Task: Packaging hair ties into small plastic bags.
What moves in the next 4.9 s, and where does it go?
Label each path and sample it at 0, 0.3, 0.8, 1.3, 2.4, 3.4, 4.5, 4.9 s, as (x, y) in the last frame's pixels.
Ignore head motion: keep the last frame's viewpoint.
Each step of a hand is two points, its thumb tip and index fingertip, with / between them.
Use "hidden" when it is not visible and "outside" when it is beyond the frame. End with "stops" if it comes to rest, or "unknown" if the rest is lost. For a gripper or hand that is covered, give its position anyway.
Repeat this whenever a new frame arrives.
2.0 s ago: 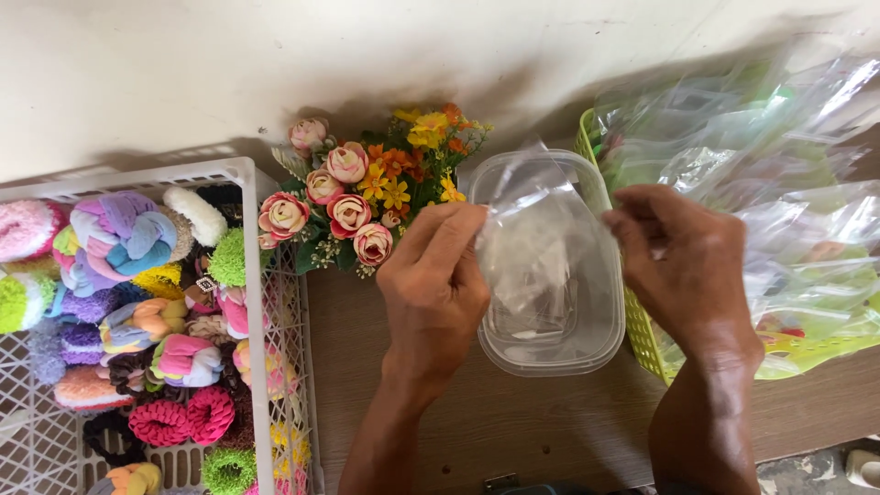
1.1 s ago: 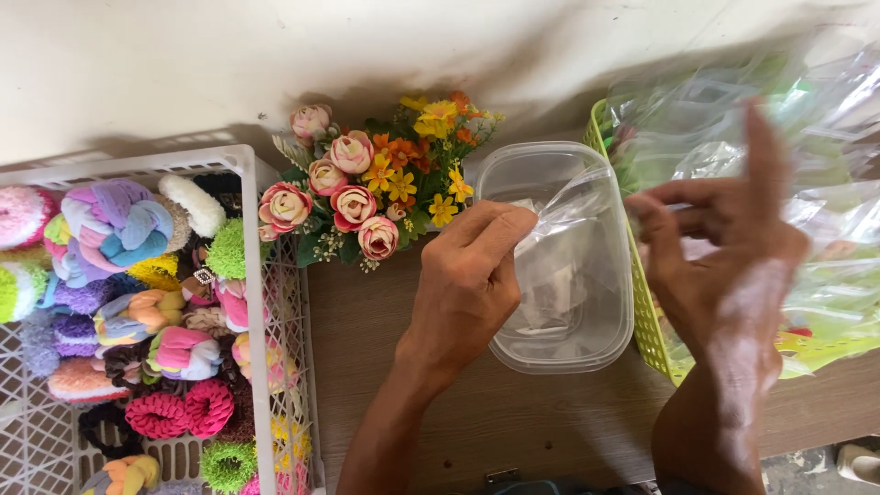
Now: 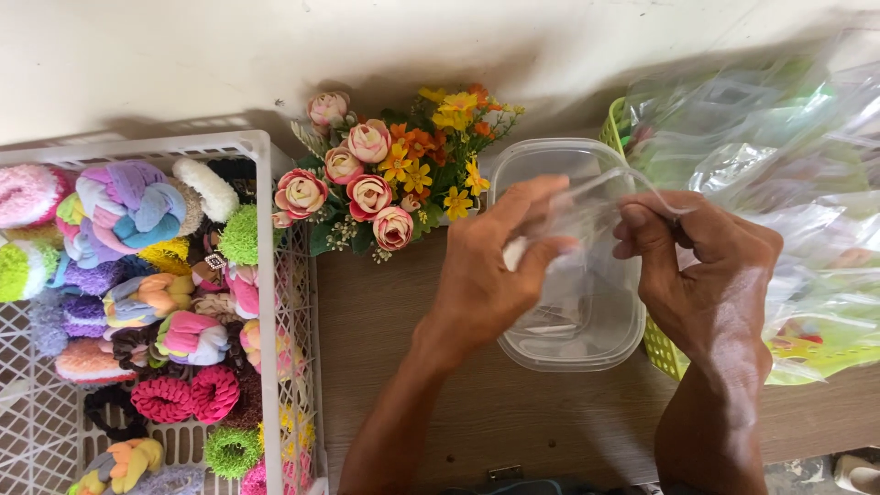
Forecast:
small clear plastic bag: (598, 203) (570, 254) (587, 193) (572, 206) (539, 284) (352, 431) outside outside
left hand: (572, 243)/(564, 190) (543, 251)/(550, 230) (540, 221)/(543, 195) (557, 235)/(554, 208) (520, 308)/(506, 281) (375, 443)/(345, 423) outside outside
right hand: (633, 206)/(632, 199) (713, 182)/(717, 180) (657, 199)/(657, 203) (605, 221)/(614, 200) (560, 303)/(563, 254) (382, 452)/(340, 465) outside outside

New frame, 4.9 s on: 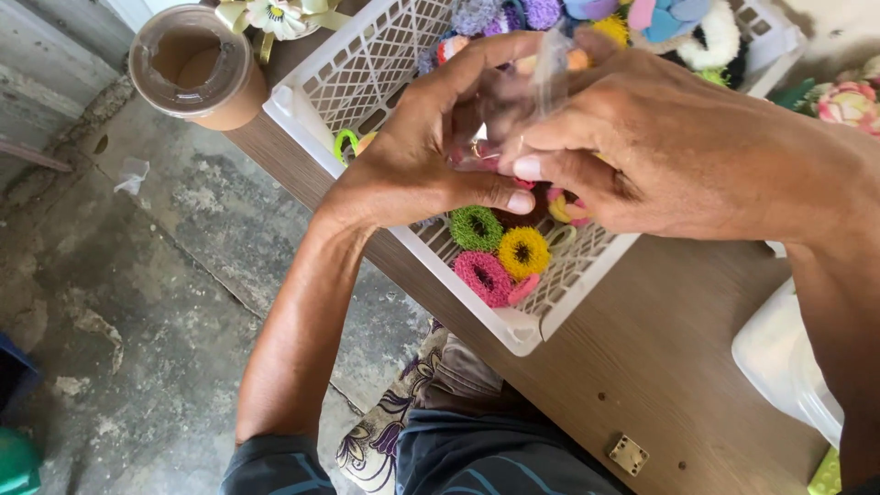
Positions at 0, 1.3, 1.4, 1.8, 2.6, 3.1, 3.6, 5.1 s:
small clear plastic bag: (520, 107) (337, 62) (325, 60) (321, 69) (535, 176) (771, 262) outside hidden
neon green ribbed hair tie: (345, 143) (380, 175) (374, 175) (405, 159) (568, 142) (653, 241) (796, 298) hidden
left hand: (531, 207)/(533, 44) (385, 107)/(340, 24) (375, 103)/(328, 18) (385, 114)/(329, 32) (582, 241)/(585, 123) (756, 343)/(806, 207) (851, 343)/outside outside
right hand: (548, 184)/(542, 169) (414, 144)/(413, 145) (391, 142)/(394, 149) (417, 141)/(421, 148) (659, 140)/(639, 121) (844, 322)/(835, 258) outside unknown

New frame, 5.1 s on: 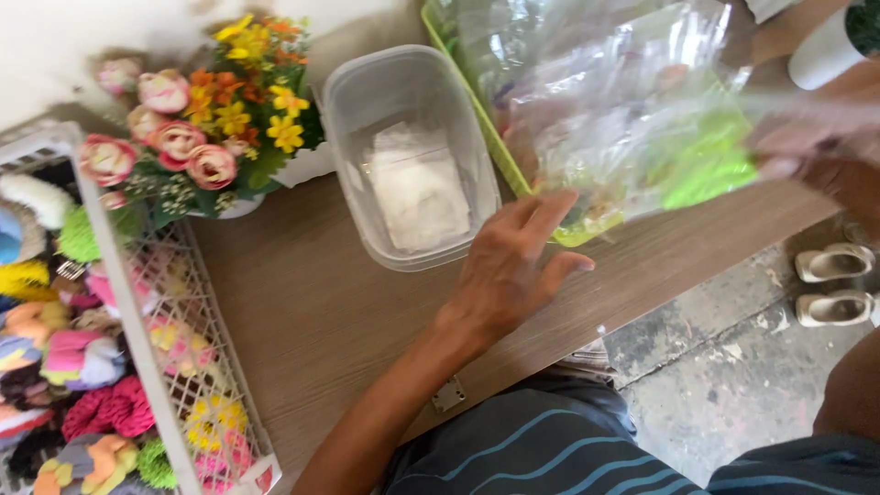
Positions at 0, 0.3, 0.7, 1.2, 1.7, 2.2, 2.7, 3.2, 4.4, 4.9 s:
small clear plastic bag: hidden (699, 198) (637, 202) (642, 203) hidden hidden hidden hidden hidden hidden
neon green ribbed hair tie: hidden (687, 211) (630, 206) (638, 210) hidden hidden hidden hidden hidden hidden
small clear plastic bag: hidden hidden hidden hidden hidden hidden (406, 197) (394, 157) (406, 162) (398, 151)
left hand: (588, 261)/(571, 194) (594, 207)/(597, 177) (581, 184)/(586, 173) (585, 199)/(607, 159) (452, 224)/(441, 212) (458, 258)/(449, 253) (412, 228)/(393, 209) (367, 175)/(357, 169) (381, 184)/(366, 168) (385, 175)/(344, 130)

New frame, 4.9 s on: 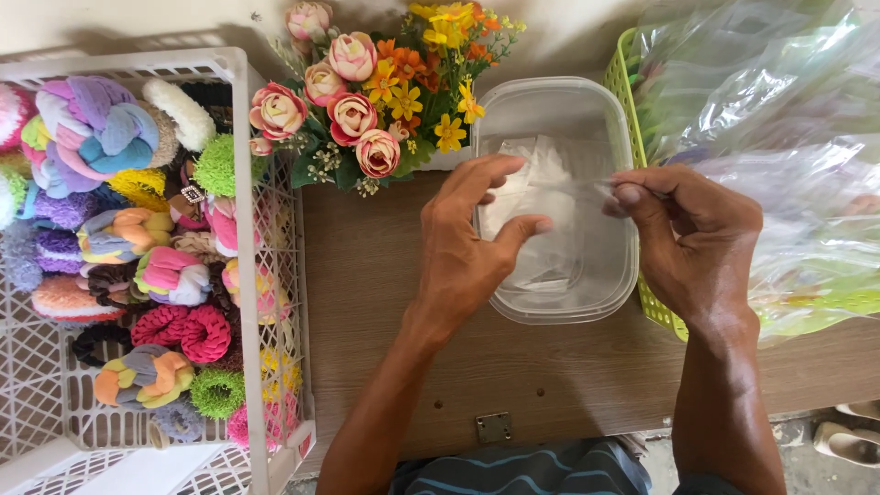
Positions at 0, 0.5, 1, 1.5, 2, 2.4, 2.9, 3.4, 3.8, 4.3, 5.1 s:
small clear plastic bag: (561, 195) (577, 252) (577, 241) (569, 245) (576, 239) (577, 240) (571, 243) (580, 252) (577, 253) (575, 223) (568, 248)
left hand: (544, 221)/(522, 161) (564, 225)/(562, 220) (573, 231)/(539, 245) (553, 227)/(550, 225) (560, 235)/(559, 230) (563, 235)/(553, 230) (556, 234)/(562, 226) (562, 236)/(566, 232) (557, 232)/(567, 223) (555, 213)/(560, 207) (547, 230)/(561, 215)
right hand: (626, 188)/(619, 182) (594, 212)/(603, 217) (600, 213)/(607, 207) (590, 227)/(607, 211) (591, 224)/(604, 214) (601, 225)/(610, 217) (595, 233)/(608, 219) (599, 227)/(613, 225) (592, 236)/(609, 221) (598, 234)/(598, 229) (600, 236)/(594, 219)

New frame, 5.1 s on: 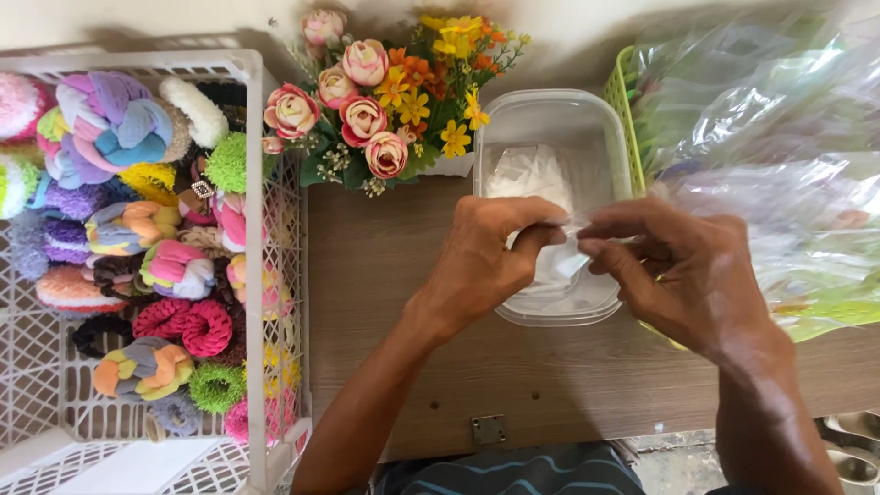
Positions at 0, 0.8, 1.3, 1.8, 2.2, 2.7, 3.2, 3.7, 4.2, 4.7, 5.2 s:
small clear plastic bag: (571, 250) (648, 226) (600, 259) (469, 281) (228, 365) (116, 418) (80, 458) (43, 472) (44, 469) (236, 369) (381, 319)
pink ribbed hair tie: hidden hidden hidden (275, 433) (275, 433) (275, 433) (275, 433) (276, 446) (241, 431) (140, 368) (268, 413)
yellow fuzzy hair tie: (278, 367) (278, 367) (278, 367) (278, 367) (278, 367) (276, 398) (233, 374) (206, 359) stops
left hand: (551, 232)/(565, 217) (545, 239)/(553, 227) (523, 333)/(528, 243) (363, 398)/(234, 324) (120, 449)/outside outside outside outside outside (153, 485)/outside (319, 414)/(179, 421)
right hand: (601, 240)/(596, 223) (630, 242)/(600, 226) (561, 334)/(526, 319) (378, 401)/(334, 381) (128, 452)/(74, 463) (213, 429)/(201, 424) (192, 371)/(202, 372) (253, 462)/(273, 454) (211, 475)/(203, 464) (87, 482)/(36, 469) outside

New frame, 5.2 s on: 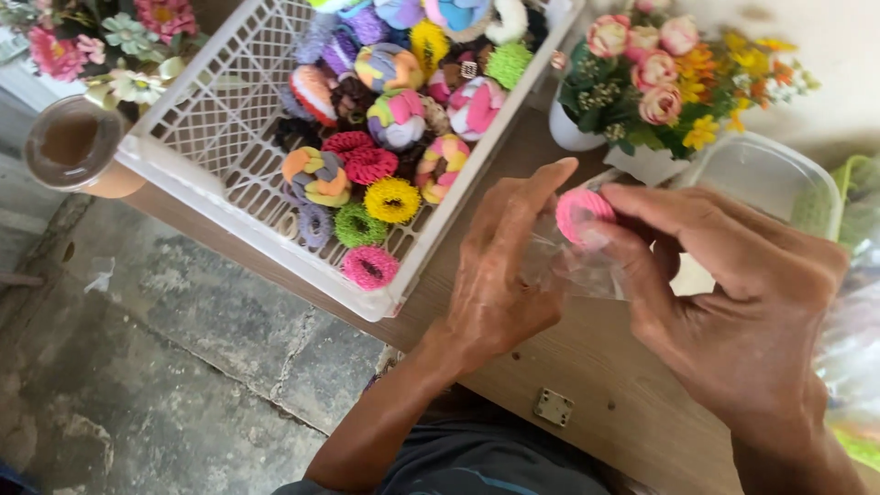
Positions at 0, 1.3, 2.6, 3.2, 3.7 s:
small clear plastic bag: (584, 247) (744, 285) outside outside outside
pink ribbed hair tie: (584, 216) (727, 305) outside outside outside
left hand: (563, 259)/(565, 171) (774, 331)/(798, 316) outside outside outside
right hand: (596, 217)/(615, 178) (826, 336)/(841, 322) outside outside outside

